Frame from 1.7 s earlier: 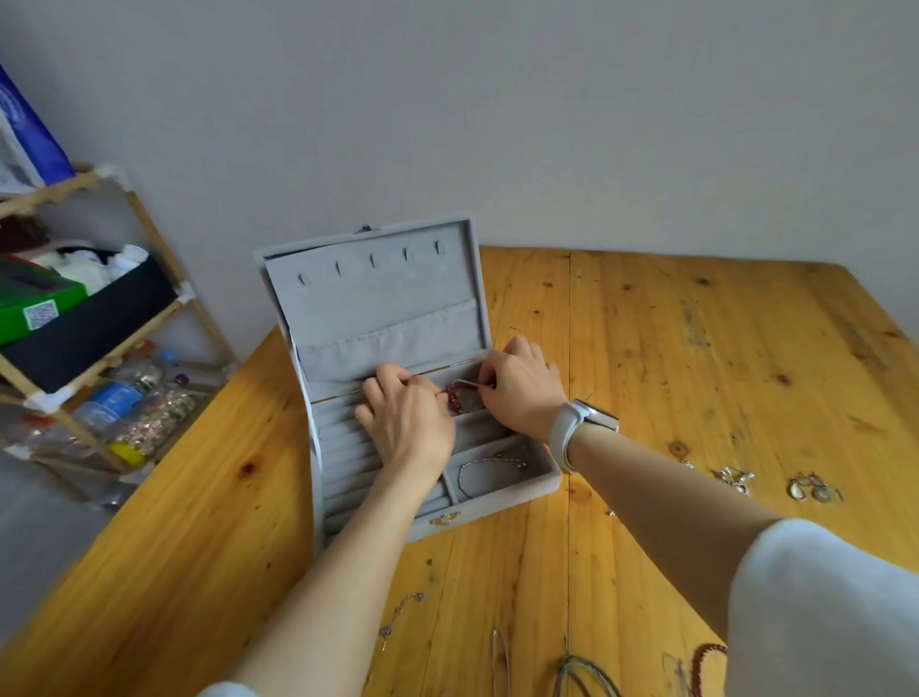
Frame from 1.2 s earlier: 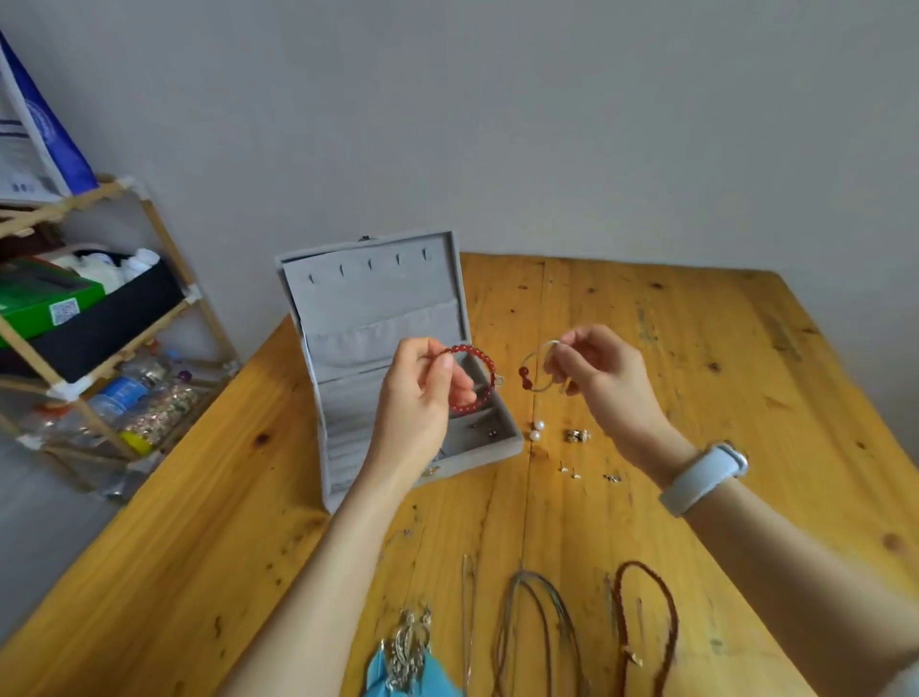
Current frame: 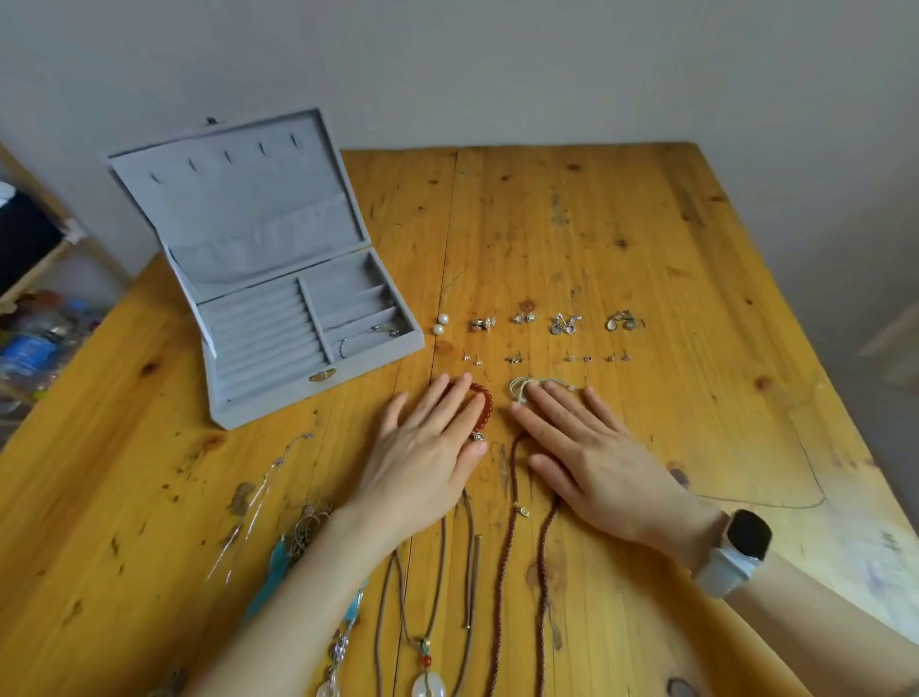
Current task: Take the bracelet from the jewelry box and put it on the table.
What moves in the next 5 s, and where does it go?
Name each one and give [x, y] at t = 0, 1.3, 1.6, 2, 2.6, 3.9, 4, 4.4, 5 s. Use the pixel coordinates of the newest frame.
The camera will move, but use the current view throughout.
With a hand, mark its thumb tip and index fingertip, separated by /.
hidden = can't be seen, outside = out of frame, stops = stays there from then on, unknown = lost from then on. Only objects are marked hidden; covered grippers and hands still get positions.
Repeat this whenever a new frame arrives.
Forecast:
red bead bracelet: [480, 407] [457, 410] stops
pale green cord bracelet with red beads: [528, 388] [535, 405] stops
thin chain bracelet: hidden [357, 279] [450, 327] [675, 485] [626, 446] [615, 433] stops
silver bangle bracelet: [368, 339] [368, 339] [368, 339] [368, 339] [368, 339] [368, 339] [368, 339] [368, 339] [360, 319]
left hand: [487, 435]/[484, 380] [303, 329]/[299, 307] [411, 347]/[421, 327] [629, 494]/[647, 485] [624, 461]/[622, 458] [594, 445]/[579, 404] [517, 395]/[509, 361] [299, 354]/[289, 324] [294, 353]/[283, 328]
right hand: [532, 454]/[510, 394] [358, 272]/[365, 282] [458, 320]/[464, 337] [649, 449]/[634, 454] [638, 398]/[622, 398] [643, 378]/[599, 350] [584, 348]/[552, 329] [399, 301]/[403, 306] [370, 296]/[369, 296]

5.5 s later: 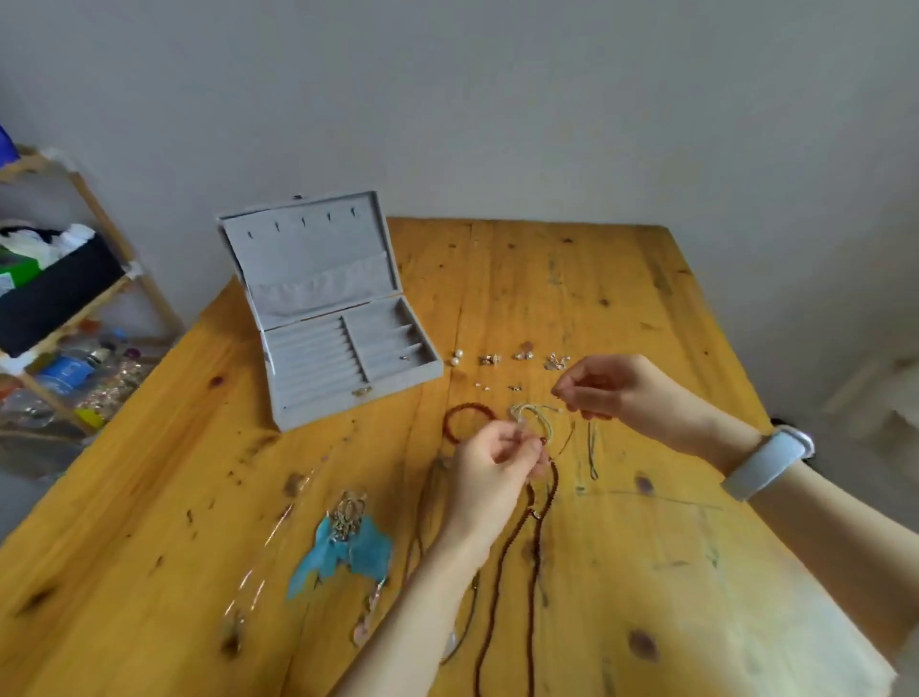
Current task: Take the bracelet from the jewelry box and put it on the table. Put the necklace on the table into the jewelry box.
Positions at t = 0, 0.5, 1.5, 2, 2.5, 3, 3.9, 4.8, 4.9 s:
silver bangle bracelet: [557, 431] [667, 481] [654, 438] [654, 453] [654, 471] hidden hidden hidden hidden
thin silver chain necklace: [266, 553] [266, 553] [266, 553] [266, 553] [266, 553] [261, 567] [216, 260] [257, 222] [263, 221]
left hand: [536, 441]/[543, 435] [643, 510]/[628, 485] [670, 504]/[652, 449] [600, 479]/[596, 440] [267, 537]/[275, 512] [207, 518]/[202, 483] [223, 367]/[226, 352] [226, 230]/[220, 205] [225, 233]/[220, 207]
right hand: [560, 395]/[554, 398] [659, 440]/[640, 435] [669, 447]/[656, 407] [660, 456]/[633, 438] [404, 485]/[384, 471] [315, 449]/[308, 433] [264, 197]/[232, 196] [274, 204]/[261, 202] [272, 203]/[258, 201]

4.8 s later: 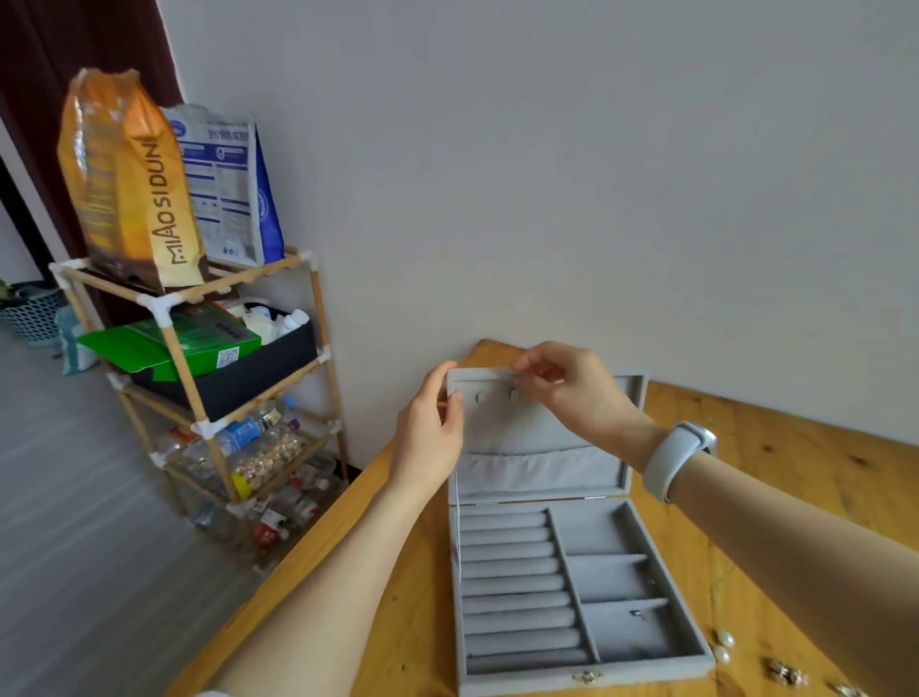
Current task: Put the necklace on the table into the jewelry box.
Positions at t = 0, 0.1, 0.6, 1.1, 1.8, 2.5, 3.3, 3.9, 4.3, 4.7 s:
gray jewelry box: [553, 517] [553, 521] [520, 568] stops
thin silver chain necklace: [517, 410] [528, 413] [506, 469] [490, 479] [461, 437] [454, 449] [444, 438] [445, 454] stops
left hand: [455, 386]/[455, 356] [453, 389]/[455, 357] [419, 412]/[413, 377] [477, 460]/[482, 440] [438, 428]/[444, 434] [453, 427]/[459, 413] [431, 435]/[427, 432] [445, 565]/[443, 531] outside outside
right hand: [521, 373]/[510, 370] [523, 373]/[509, 371] [512, 420]/[501, 427] [490, 430]/[478, 433] [483, 432]/[473, 419] [454, 443]/[450, 449] [468, 413]/[478, 417] [527, 565]/[516, 548] outside outside

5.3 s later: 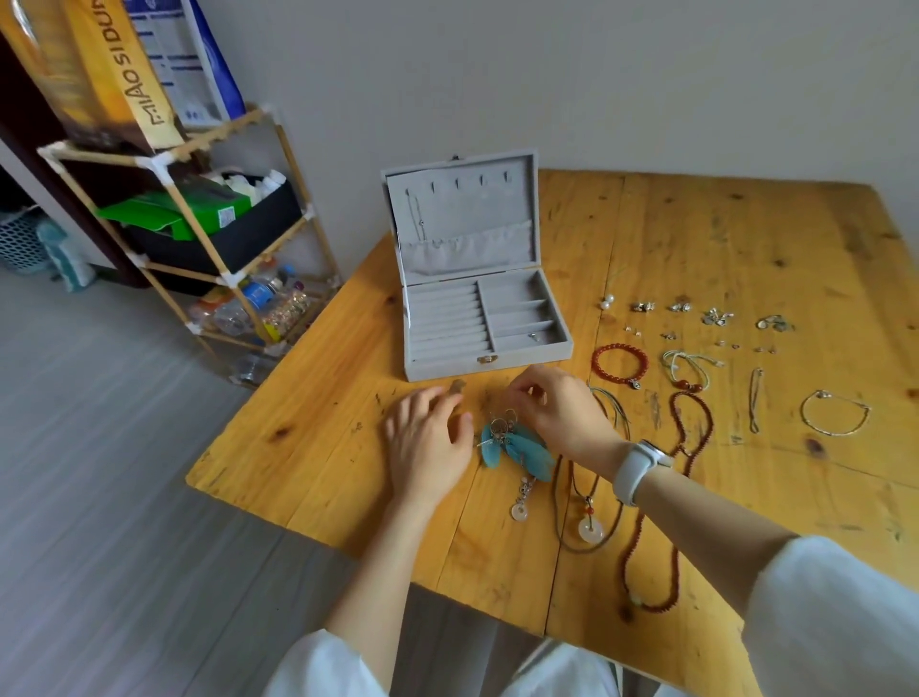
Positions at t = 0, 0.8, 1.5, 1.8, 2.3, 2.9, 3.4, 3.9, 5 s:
blue feather earring: [524, 446] [553, 404] [502, 217] [474, 177] [449, 204] [439, 212] [438, 212] [430, 195] [430, 195]
blue feather earring: [491, 444] [515, 466] [408, 252] [440, 295] [435, 291] [435, 295] [437, 296] [430, 252] [456, 234]
left hand: [464, 412]/[460, 393] [481, 445]/[482, 433] [395, 215]/[408, 206] [425, 250]/[438, 234] [419, 252]/[435, 233] [419, 277]/[433, 262] [422, 266]/[437, 255] [424, 230]/[426, 222] [439, 205]/[445, 181]
right hand: [513, 385]/[505, 388] [558, 335]/[552, 340] [517, 159]/[505, 166] [486, 142]/[480, 148] [456, 179]/[450, 187] [445, 170]/[449, 175] [460, 217]/[443, 196] [435, 254]/[432, 242] [441, 200]/[435, 222]

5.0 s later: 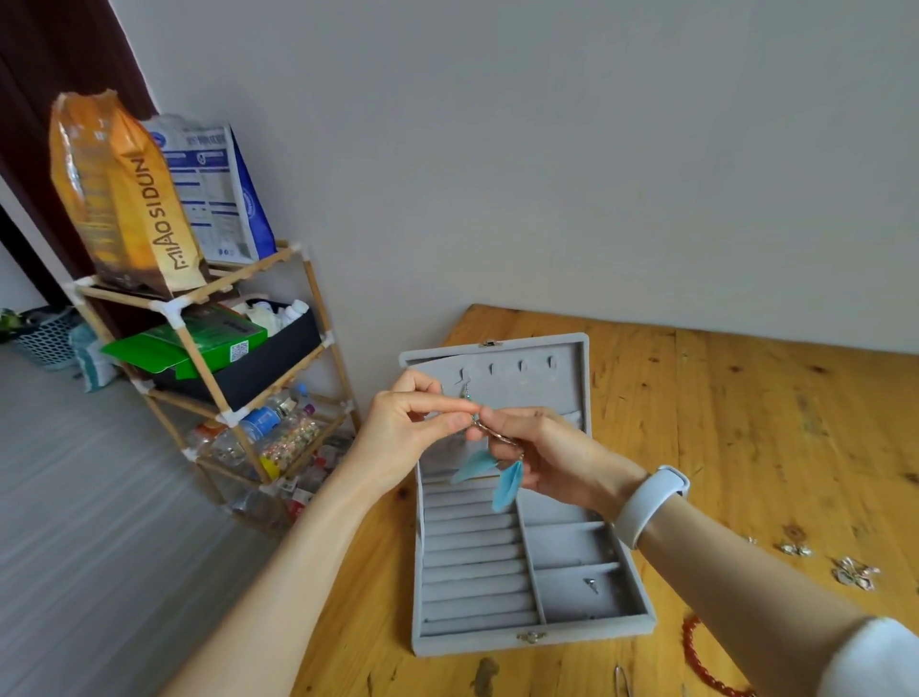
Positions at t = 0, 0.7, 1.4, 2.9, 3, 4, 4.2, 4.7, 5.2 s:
blue feather earring: [492, 463] [527, 410] [497, 415] [506, 416] [495, 417] [473, 425] stops
left hand: [470, 416]/[479, 390] [473, 481]/[478, 441] [470, 486]/[477, 452] [470, 494]/[478, 454] [470, 498]/[480, 456] [467, 502]/[479, 456] [468, 505]/[481, 456] [473, 514]/[468, 459] outside
right hand: [473, 413]/[464, 441] [512, 361]/[512, 375] [503, 382]/[496, 385] [508, 362]/[504, 366] [502, 373]/[495, 376] [492, 384]/[482, 359] [494, 397]/[480, 367] [596, 503]/[566, 487] outside/[690, 689]

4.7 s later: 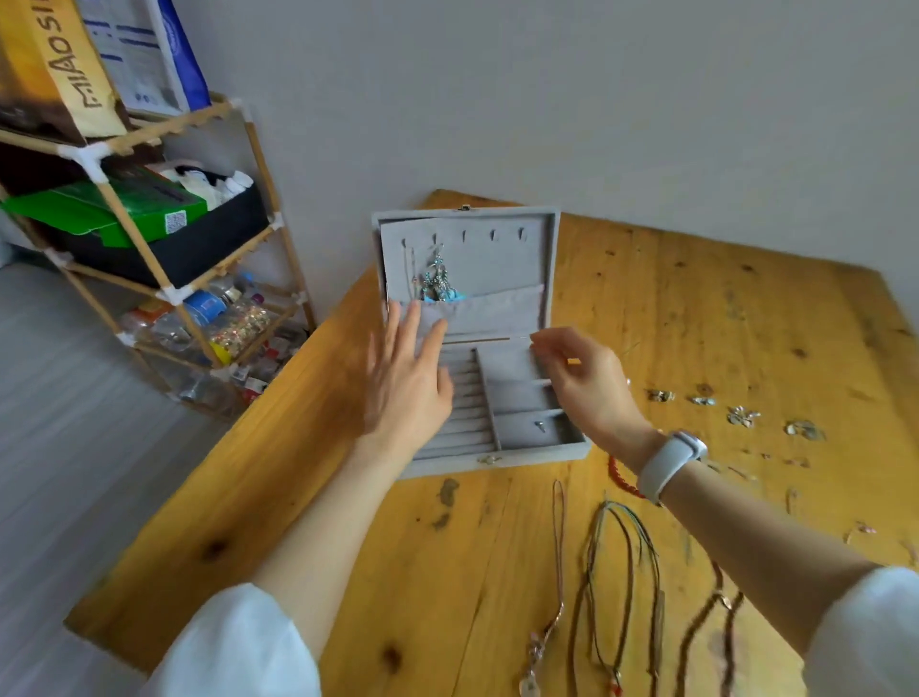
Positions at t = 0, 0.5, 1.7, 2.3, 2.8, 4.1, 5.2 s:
cord necklace with white pendant: [617, 596] [610, 636] [589, 186] [542, 99] [547, 49] [474, 249] [494, 245]
left hand: [442, 368]/[438, 321] [517, 551]/[512, 504] [479, 326]/[475, 291] [478, 324]/[475, 305] [484, 321]/[476, 309] [469, 337]/[466, 330] [456, 278]/[460, 277]
right hand: [553, 356]/[529, 343] [623, 520]/[610, 493] [606, 109]/[580, 97] [571, 21]/outside outside [513, 232]/[510, 235] [515, 271]/[509, 266]

